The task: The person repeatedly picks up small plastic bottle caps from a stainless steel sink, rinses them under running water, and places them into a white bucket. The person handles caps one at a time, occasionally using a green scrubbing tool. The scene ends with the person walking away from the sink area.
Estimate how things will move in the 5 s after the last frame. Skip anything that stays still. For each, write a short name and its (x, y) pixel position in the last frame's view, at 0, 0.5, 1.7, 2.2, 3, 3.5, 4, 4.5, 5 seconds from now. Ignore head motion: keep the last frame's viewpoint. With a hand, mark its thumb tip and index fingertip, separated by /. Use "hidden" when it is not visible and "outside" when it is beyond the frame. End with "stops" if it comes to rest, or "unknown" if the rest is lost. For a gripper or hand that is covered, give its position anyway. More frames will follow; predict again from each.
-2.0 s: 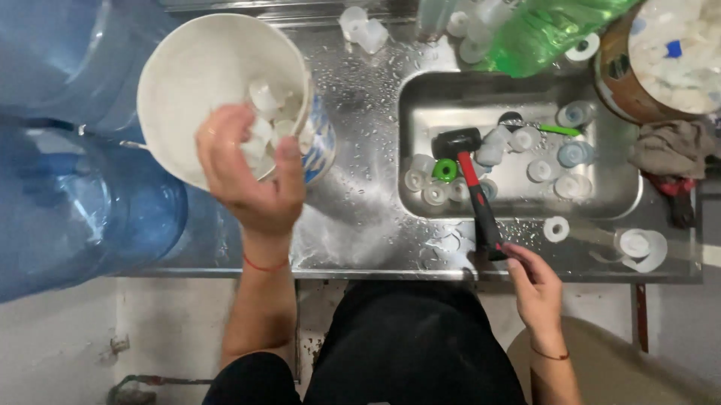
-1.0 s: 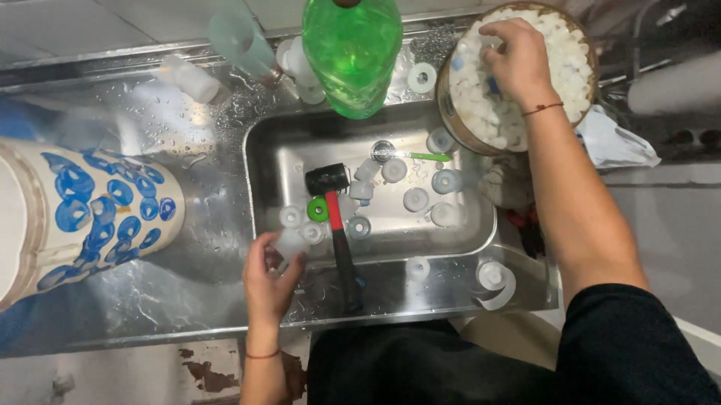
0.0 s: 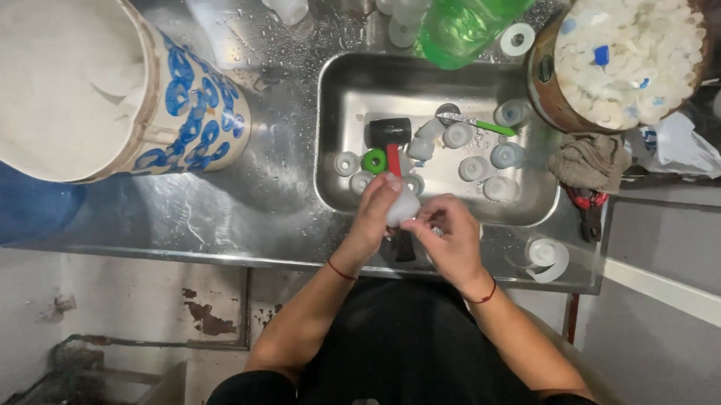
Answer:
translucent white bottle cap: (402, 207) (292, 220) hidden hidden hidden hidden hidden hidden hidden
translucent white bottle cap: (346, 164) (346, 164) hidden (378, 187) (384, 190) (323, 204) (262, 223) (4, 136) hidden
small translucent plug: hidden hidden hidden hidden (459, 192) (328, 218) hidden hidden hidden
left hand: (394, 179)/(405, 186) (295, 197)/(312, 175) (345, 172)/(354, 161) (381, 200)/(378, 175) (381, 195)/(389, 199) (316, 182)/(343, 200) (256, 203)/(287, 218) (37, 132)/outside (357, 161)/(355, 156)
right hand: (403, 223)/(425, 212) (303, 225)/(300, 206) (512, 267)/(511, 251) (626, 34)/(634, 26) (454, 190)/(455, 177) (329, 224)/(332, 215) (249, 232)/(259, 205) (322, 225)/(328, 197) (452, 282)/(450, 270)

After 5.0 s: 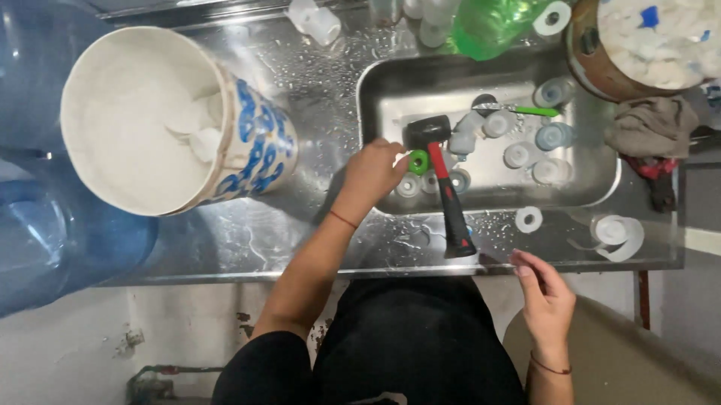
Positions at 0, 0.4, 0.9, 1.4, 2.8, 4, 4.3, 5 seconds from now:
translucent white bottle cap: (408, 186) (411, 183) (414, 203) (447, 182) (139, 161) hidden hidden hidden
translucent white bottle cap: (430, 182) (430, 182) (430, 182) (430, 182) (430, 182) (418, 187) (414, 188) (452, 182)
left hand: (407, 160)/(403, 155) (424, 188)/(403, 174) (421, 207)/(416, 219) (437, 158)/(462, 178) (130, 164)/(98, 161) (419, 190)/(417, 191) (417, 198)/(410, 206) (435, 160)/(460, 176)
right hand: (523, 267)/(519, 255) (636, 202)/(630, 191) (662, 3)/outside (569, 133)/(566, 126) (415, 235)/(414, 215) (682, 103)/(679, 91) outside (482, 193)/(474, 181)

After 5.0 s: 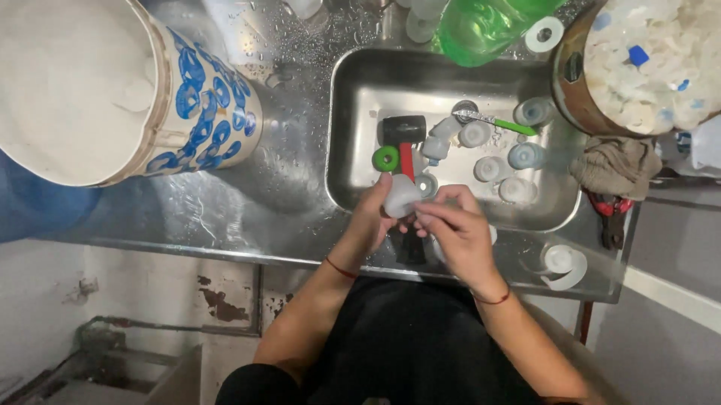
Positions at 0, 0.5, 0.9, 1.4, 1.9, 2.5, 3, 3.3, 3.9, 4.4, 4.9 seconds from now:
translucent white bottle cap: (401, 197) (297, 238) (193, 254) hidden hidden hidden hidden hidden hidden hidden hidden
translucent white bottle cap: (445, 129) (445, 129) (445, 129) (445, 129) (445, 129) (442, 123) (413, 196) (399, 188) (341, 208) (237, 220) hidden
left hand: (388, 173)/(412, 191) (320, 204)/(340, 221) (232, 226)/(254, 235) outside (403, 160)/(406, 155) (445, 118)/(444, 102) (392, 200)/(415, 185) (382, 174)/(409, 181) (339, 193)/(351, 208) (237, 238)/(233, 208) (77, 180)/(24, 149)
right hand: (424, 215)/(418, 202) (299, 240)/(305, 209) (250, 240)/(248, 218) (406, 265)/(410, 250) (491, 283)/(493, 266) (663, 117)/(666, 103) (665, 44)/(670, 24) (460, 202)/(468, 174) (318, 230)/(330, 182) (256, 230)/(259, 195) (398, 259)/(396, 244)

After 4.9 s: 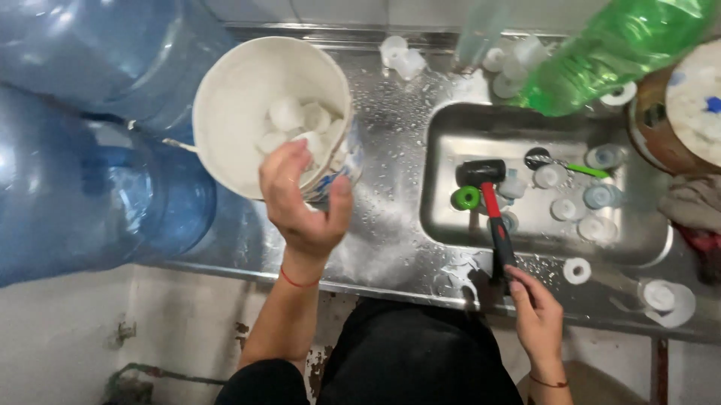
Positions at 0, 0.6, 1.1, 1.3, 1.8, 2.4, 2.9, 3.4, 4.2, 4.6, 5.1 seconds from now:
translucent white bottle cap: (511, 188) (511, 188) (537, 178) (563, 179) (565, 220) (518, 244) (464, 229) (418, 246) hidden hidden hidden
left hand: (340, 180)/(307, 154) (456, 151)/(463, 137) (537, 188)/(533, 188) (559, 193)/(558, 189) (574, 232)/(566, 210) (542, 244)/(526, 242) (459, 210)/(468, 226) (416, 232)/(419, 252) (300, 187)/(277, 183) (461, 214)/(459, 183) (480, 211)/(466, 186)
right hand: (515, 283)/(509, 270) (686, 319)/(676, 307) outside/(713, 258) outside/(720, 227) (589, 220)/(573, 200) outside (478, 244)/(479, 237) (408, 255)/(409, 227) (496, 288)/(491, 275) (566, 300)/(563, 285) outside

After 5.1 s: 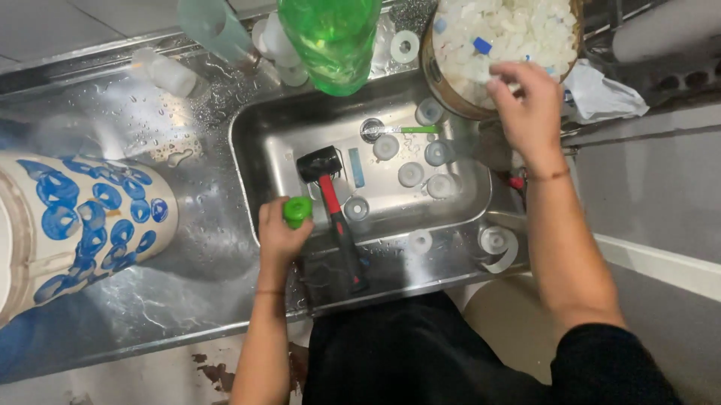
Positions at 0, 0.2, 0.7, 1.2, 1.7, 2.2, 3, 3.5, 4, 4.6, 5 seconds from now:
green bottle cap: (297, 210) (292, 247) (300, 249) (306, 270) (256, 290) (236, 296) outside hidden hidden hidden hidden
translucent white bottle cap: hidden hidden hidden hidden hidden hidden hidden hidden hidden (388, 199) (359, 254)
left hand: (306, 221)/(289, 198) (298, 258)/(279, 224) (268, 241)/(300, 228) (287, 249)/(305, 237) (185, 336)/(207, 275) (186, 342)/(184, 335) outside (276, 210)/(278, 200) (339, 195)/(341, 193) (386, 219)/(381, 205) (366, 258)/(359, 249)
right hand: (493, 82)/(489, 70) (462, 42)/(458, 26) (380, 196)/(372, 192) (283, 294)/(272, 244) (249, 294)/(242, 267) (235, 304)/(222, 276) (339, 297)/(333, 271) (445, 276)/(441, 263) (495, 225)/(489, 214) (525, 119)/(522, 111) (503, 5)/(500, 1)

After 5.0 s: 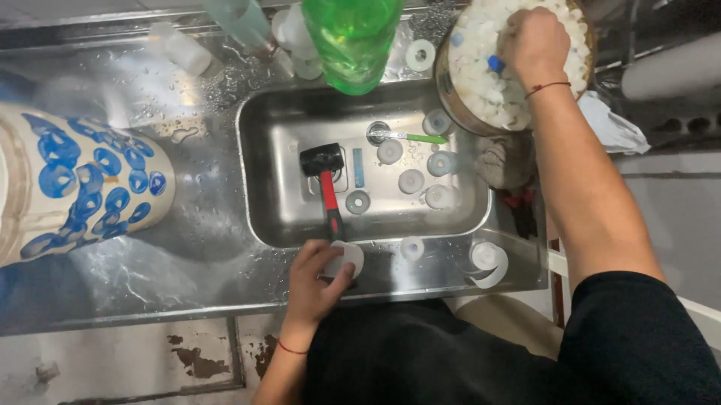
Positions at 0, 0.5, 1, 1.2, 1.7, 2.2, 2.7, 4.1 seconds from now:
translucent white bottle cap: (344, 260) (301, 282) (237, 264) (209, 279) (239, 283) (228, 282) (163, 301) hidden
left hand: (350, 264)/(344, 255) (296, 274)/(314, 277) (227, 261)/(251, 258) (201, 274)/(226, 278) (223, 266)/(241, 273) (237, 255)/(252, 268) (160, 283)/(191, 281) (353, 257)/(350, 254)
right hand: (514, 37)/(512, 33) (503, 51)/(510, 42) (382, 204)/(384, 202) (373, 178)/(372, 167) (333, 173)/(335, 166) (211, 300)/(214, 261) (144, 311)/(137, 289) (431, 264)/(428, 251)

